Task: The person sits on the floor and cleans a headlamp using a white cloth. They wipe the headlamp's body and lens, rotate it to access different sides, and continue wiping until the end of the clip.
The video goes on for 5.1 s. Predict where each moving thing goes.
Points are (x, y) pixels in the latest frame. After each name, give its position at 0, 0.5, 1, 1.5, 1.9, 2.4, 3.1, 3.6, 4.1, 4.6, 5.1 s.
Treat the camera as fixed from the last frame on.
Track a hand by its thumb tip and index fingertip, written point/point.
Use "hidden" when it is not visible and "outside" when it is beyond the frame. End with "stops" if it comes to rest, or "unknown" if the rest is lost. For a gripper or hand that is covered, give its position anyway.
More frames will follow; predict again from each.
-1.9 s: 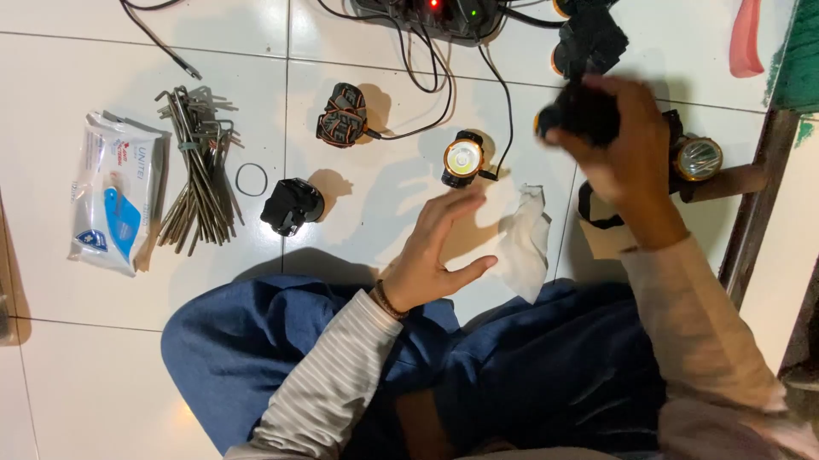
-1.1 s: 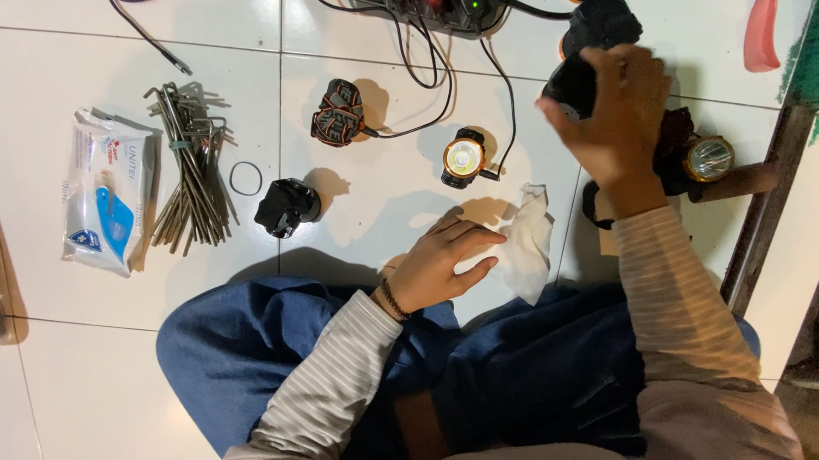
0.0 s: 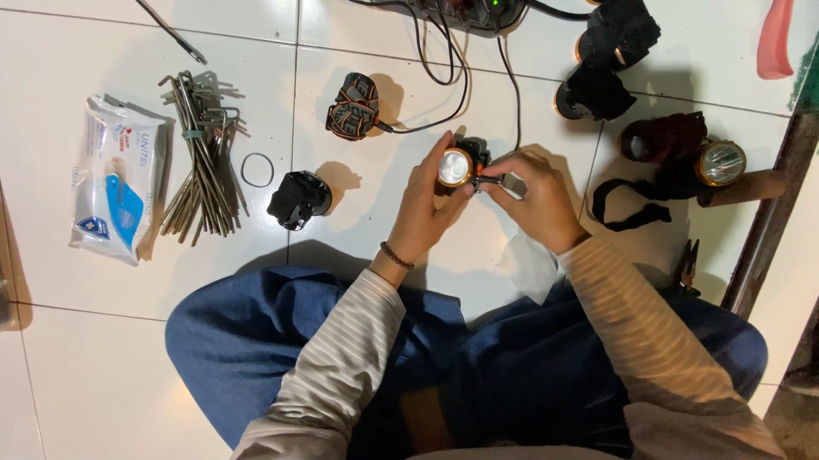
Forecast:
small strapless headlamp with orange rim: (461, 166) (458, 169) (456, 170) (468, 168) (461, 183) (464, 165) (454, 184) (467, 188) stops
black charging cable: (518, 112) (514, 108) (514, 109) (501, 107) (505, 105) (500, 97) (516, 103) (536, 103) (537, 105) (539, 106) (532, 107)
left hand: (475, 188)/(446, 132) (470, 187)/(448, 147) (465, 184)/(442, 149) (486, 203)/(453, 129) (484, 204)/(470, 160) (476, 204)/(485, 174) (479, 201)/(458, 157) (486, 218)/(464, 159) (488, 220)/(467, 151) (487, 219)/(460, 153) (490, 213)/(450, 163)
right hand: (486, 184)/(486, 169) (479, 185)/(479, 175) (473, 185)/(481, 178) (496, 163)/(495, 156) (483, 165)/(487, 157) (496, 159)/(494, 174) (487, 182)/(487, 172) (489, 178)/(492, 169) (490, 174)/(488, 171) (489, 173)/(485, 171) (495, 167)/(488, 183)

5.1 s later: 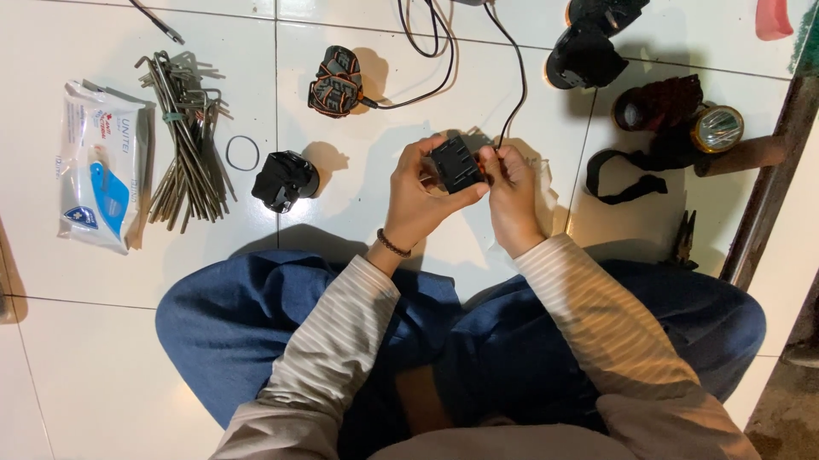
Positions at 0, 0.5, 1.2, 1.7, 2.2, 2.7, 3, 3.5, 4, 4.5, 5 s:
black headlamp with gold rim and wrapped black strap: (584, 59) (584, 59) (584, 59) (584, 59) (595, 26) (533, 76) (425, 157) (432, 153) (441, 156) (441, 160) (456, 148)
small strapless headlamp with orange rim: (457, 164) (460, 176) (397, 176) (355, 154) stops
black charging cable: (523, 79) (543, 63) (538, 74) (538, 76) (506, 46) (512, 138) (539, 81) (523, 80) (522, 83) (515, 82) (519, 77)
left hand: (482, 190)/(441, 141) (489, 195)/(444, 155) (414, 196)/(384, 136) (390, 187)/(353, 118) (583, 73)/(628, 49) (550, 86)/(524, 37) (412, 138)/(408, 121) (429, 153)/(410, 120) (455, 173)/(425, 125) (460, 172)/(424, 129) (467, 164)/(431, 112)
right hand: (487, 143)/(481, 161) (533, 129)/(519, 145) (497, 137)/(491, 138) (520, 140)/(527, 135) (497, 195)/(507, 199) (488, 185)/(492, 177) (512, 148)/(513, 138) (470, 157)/(474, 153) (468, 160)/(474, 159) (468, 161)/(470, 159) (492, 141)/(492, 128)

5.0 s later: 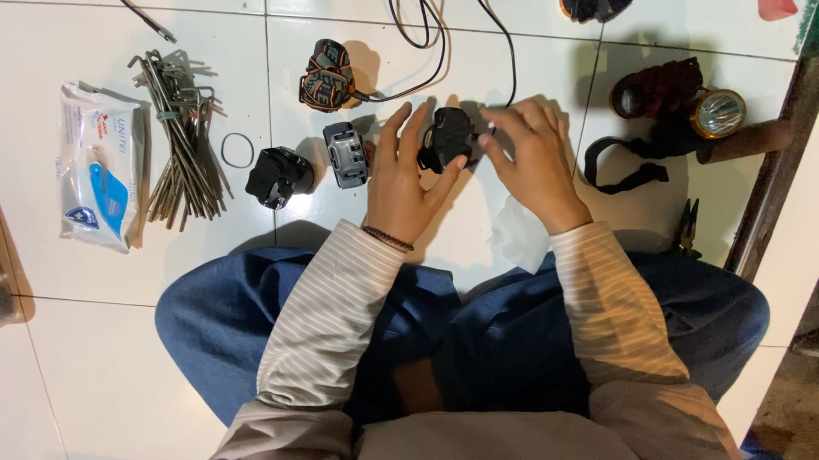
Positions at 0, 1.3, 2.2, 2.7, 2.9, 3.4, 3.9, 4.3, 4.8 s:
black headlamp with gold rim and wrapped black strap: (449, 138) (466, 90) stops
small strapless headlamp with orange rim: (347, 153) (347, 153) (347, 153) (347, 153) (347, 153) (347, 148) (303, 169) (264, 187) (264, 187)
black charging cable: (513, 64) (510, 86) stops
headlamp with red strap: (655, 89) (676, 82) (457, 271) (449, 275) (460, 274) (477, 270) (478, 271) (432, 283) (429, 276)
compact black headlamp with bundled strap: (279, 176) (279, 176) (279, 176) (279, 176) (279, 176) (265, 167) (196, 203) (204, 201) (204, 201)
left hand: (460, 154)/(422, 101) (473, 243)/(473, 218) (447, 261)/(433, 254) (459, 281)/(427, 242) (458, 273)/(437, 241) (369, 161)/(339, 108) (329, 209)/(285, 146) (453, 288)/(417, 239) (444, 273)/(424, 246)
right hand: (486, 131)/(486, 116) (643, 84)/(722, 29) (458, 290)/(476, 246) (467, 284)/(476, 262) (457, 281)/(476, 242) (467, 274)/(489, 237) (474, 280)/(490, 234) (455, 279)/(446, 256) (468, 283)/(460, 270)

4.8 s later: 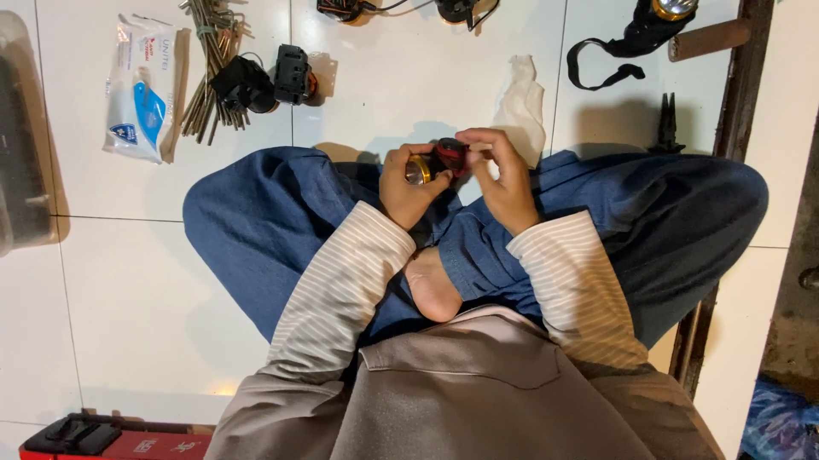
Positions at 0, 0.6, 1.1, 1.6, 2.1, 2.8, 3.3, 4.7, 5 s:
headlamp with red strap: (436, 162) (428, 157) (431, 156) (438, 163) (433, 155) (416, 135) (407, 142) (446, 153) (430, 143)
left hand: (450, 175)/(431, 151) (450, 166)/(420, 140) (438, 167)/(419, 141) (438, 152)/(421, 159) (452, 156)/(415, 144) (395, 130)/(405, 148) (391, 134)/(385, 146) (416, 139)/(430, 152) (393, 133)/(404, 150)
right hand: (471, 154)/(464, 137) (457, 154)/(464, 156) (526, 134)/(535, 129) (505, 135)/(504, 124) (480, 143)/(481, 143) (559, 123)/(555, 131) (580, 133)/(583, 137) (486, 144)/(472, 124) (541, 115)/(503, 105)

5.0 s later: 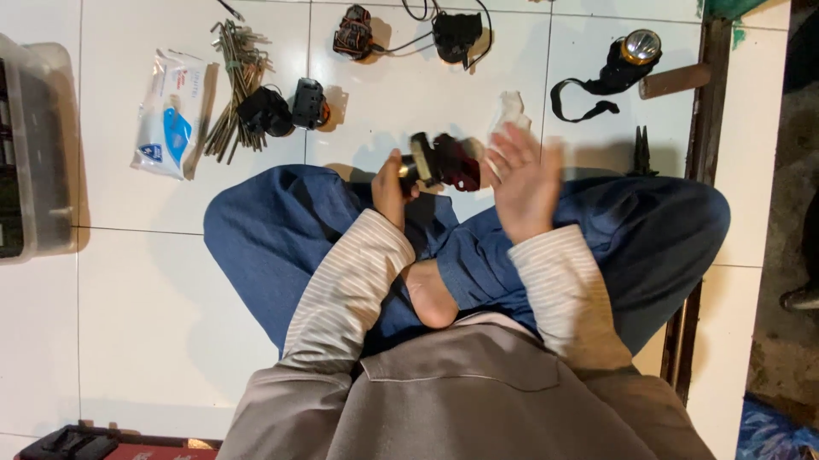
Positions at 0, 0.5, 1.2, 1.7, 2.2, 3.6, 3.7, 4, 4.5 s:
headlamp with red strap: (431, 162) (423, 150) (432, 156) (430, 158) (427, 160) (424, 204) stops
white cloth wipe: (511, 118) (511, 118) (511, 118) (511, 118) (510, 122) (451, 211) (459, 199) (454, 194) (449, 208)
left hand: (398, 153)/(408, 168) (397, 152)/(397, 159) (438, 178)/(414, 155) (432, 170)/(409, 167) (413, 168)/(409, 166) (444, 225)/(414, 200) (445, 224)/(416, 199) stops
right hand: (531, 136)/(498, 127) (646, 186)/(652, 188) (633, 193)/(651, 191) (562, 183)/(567, 178) (498, 169)/(502, 162) (462, 217)/(459, 227) (471, 202)/(467, 213) (463, 208)/(460, 219) (461, 217)/(453, 229)

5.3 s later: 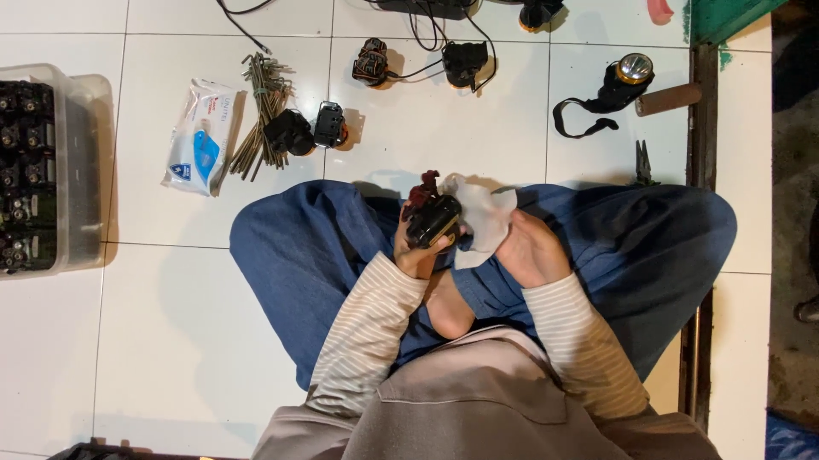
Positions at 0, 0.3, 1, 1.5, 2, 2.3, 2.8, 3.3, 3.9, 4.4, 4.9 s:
headlamp with red strap: (431, 217) (428, 217) (416, 213) (436, 221) (452, 220) (457, 228) (463, 223) (467, 235) (471, 225) (457, 213) (452, 213)
white cloth wipe: (481, 221) (490, 222) (519, 211) (494, 234) (516, 216) (499, 230) (507, 238) (505, 254) (505, 248) (496, 234) (497, 231)
left hand: (443, 232)/(416, 192) (435, 228)/(415, 187) (427, 233)/(420, 192) (445, 237)/(436, 196) (466, 247)/(447, 212) (471, 250)/(457, 219) (466, 243)/(454, 214) (462, 251)/(460, 224) (462, 239)/(461, 210) (461, 232)/(453, 197) (458, 234)/(449, 205)
right hand: (507, 204)/(484, 191) (534, 224)/(513, 188) (558, 185)/(541, 177) (498, 205)/(484, 202) (512, 184)/(494, 187) (516, 215)/(497, 220) (516, 235)/(497, 239) (528, 257)/(510, 254) (511, 226)/(507, 233) (508, 223)/(500, 212) (483, 235)/(488, 215)

